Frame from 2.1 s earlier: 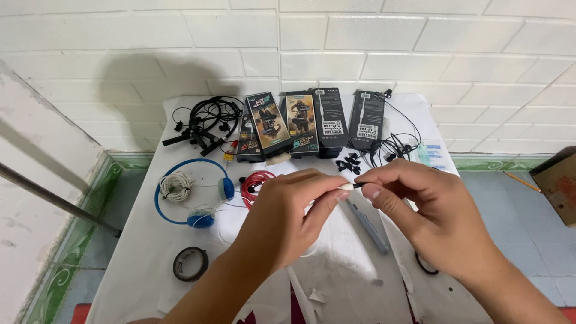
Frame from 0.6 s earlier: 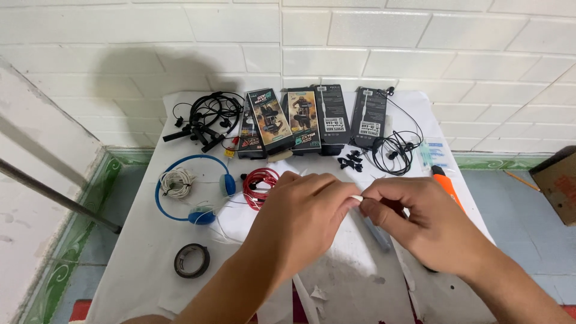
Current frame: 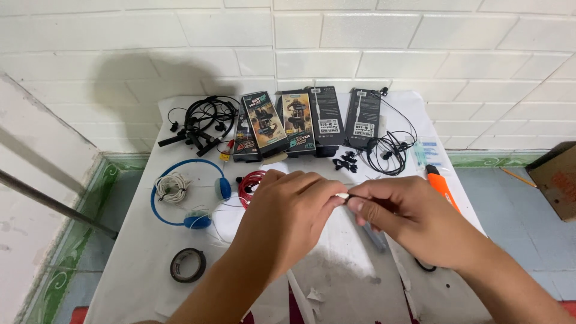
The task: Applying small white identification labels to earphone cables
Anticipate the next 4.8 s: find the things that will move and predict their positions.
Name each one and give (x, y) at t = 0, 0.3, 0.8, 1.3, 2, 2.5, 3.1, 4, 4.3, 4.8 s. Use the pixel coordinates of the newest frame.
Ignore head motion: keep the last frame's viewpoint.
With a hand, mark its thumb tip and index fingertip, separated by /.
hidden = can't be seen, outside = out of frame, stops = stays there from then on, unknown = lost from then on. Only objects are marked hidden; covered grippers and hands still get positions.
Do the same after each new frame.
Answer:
white earphones with cable: (343, 196) (343, 192) (342, 188) (341, 189) (330, 183) (331, 174) (343, 161) (347, 186) (354, 193) (372, 212)
left hand: (338, 198)/(339, 192) (339, 196)/(342, 188) (339, 191)/(339, 189) (338, 193)/(337, 189) (325, 186)/(340, 195) (330, 172)/(345, 171) (333, 175)/(337, 152) (336, 183)/(341, 171) (348, 189)/(352, 181) (362, 208)/(374, 202)
right hand: (353, 203)/(350, 224) (357, 199)/(356, 219) (366, 174)/(360, 216) (357, 181)/(356, 210) (353, 169)/(338, 179) (347, 166)/(339, 154) (355, 164)/(344, 145) (355, 181)/(344, 214) (362, 189)/(359, 223) (374, 208)/(360, 227)

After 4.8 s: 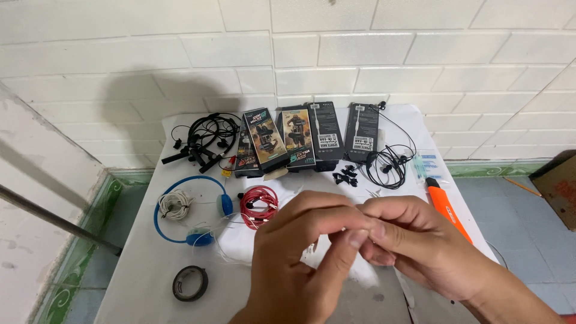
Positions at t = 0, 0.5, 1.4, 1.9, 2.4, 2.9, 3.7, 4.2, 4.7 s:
white earphones with cable: (367, 230) (371, 262) (368, 264) (369, 270) (351, 256) (335, 258) (345, 228) (343, 215) (294, 162)
left hand: (356, 229)/(368, 222) (370, 244)/(377, 230) (369, 250)/(374, 238) (365, 265)/(377, 256) (364, 245)/(367, 232) (361, 249)/(364, 237) (331, 218)/(341, 209) (314, 213)/(316, 232) (222, 146)/(215, 163)
right hand: (370, 226)/(358, 244) (377, 237)/(368, 247) (379, 244)/(364, 251) (374, 255)/(362, 260) (364, 251)/(356, 251) (363, 251)/(358, 261) (349, 222)/(338, 217) (370, 221)/(361, 211) (372, 194)/(370, 203)

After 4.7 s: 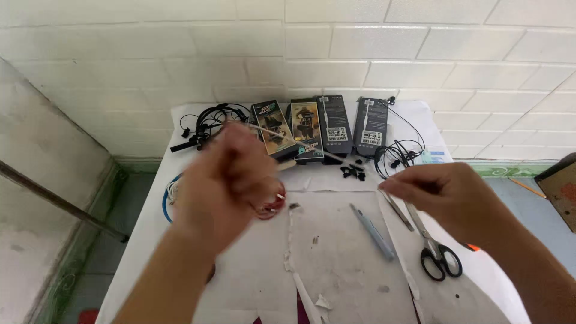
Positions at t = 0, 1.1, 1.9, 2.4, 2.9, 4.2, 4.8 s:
white earphones with cable: (311, 151) (308, 194) (322, 219) (325, 192) (330, 231) (339, 224) (354, 224)
left hand: (241, 132)/(234, 148) (307, 178)/(323, 194) (314, 201)/(299, 224) (318, 170)/(336, 173) (331, 232)/(340, 257) (343, 193)/(345, 205) (356, 211)/(342, 252)
right hand: (386, 187)/(383, 196) (304, 242)/(305, 249) (324, 226)/(341, 242) (324, 216)/(332, 240) (329, 232)/(347, 246) (332, 226)/(327, 228) (356, 234)/(346, 227)

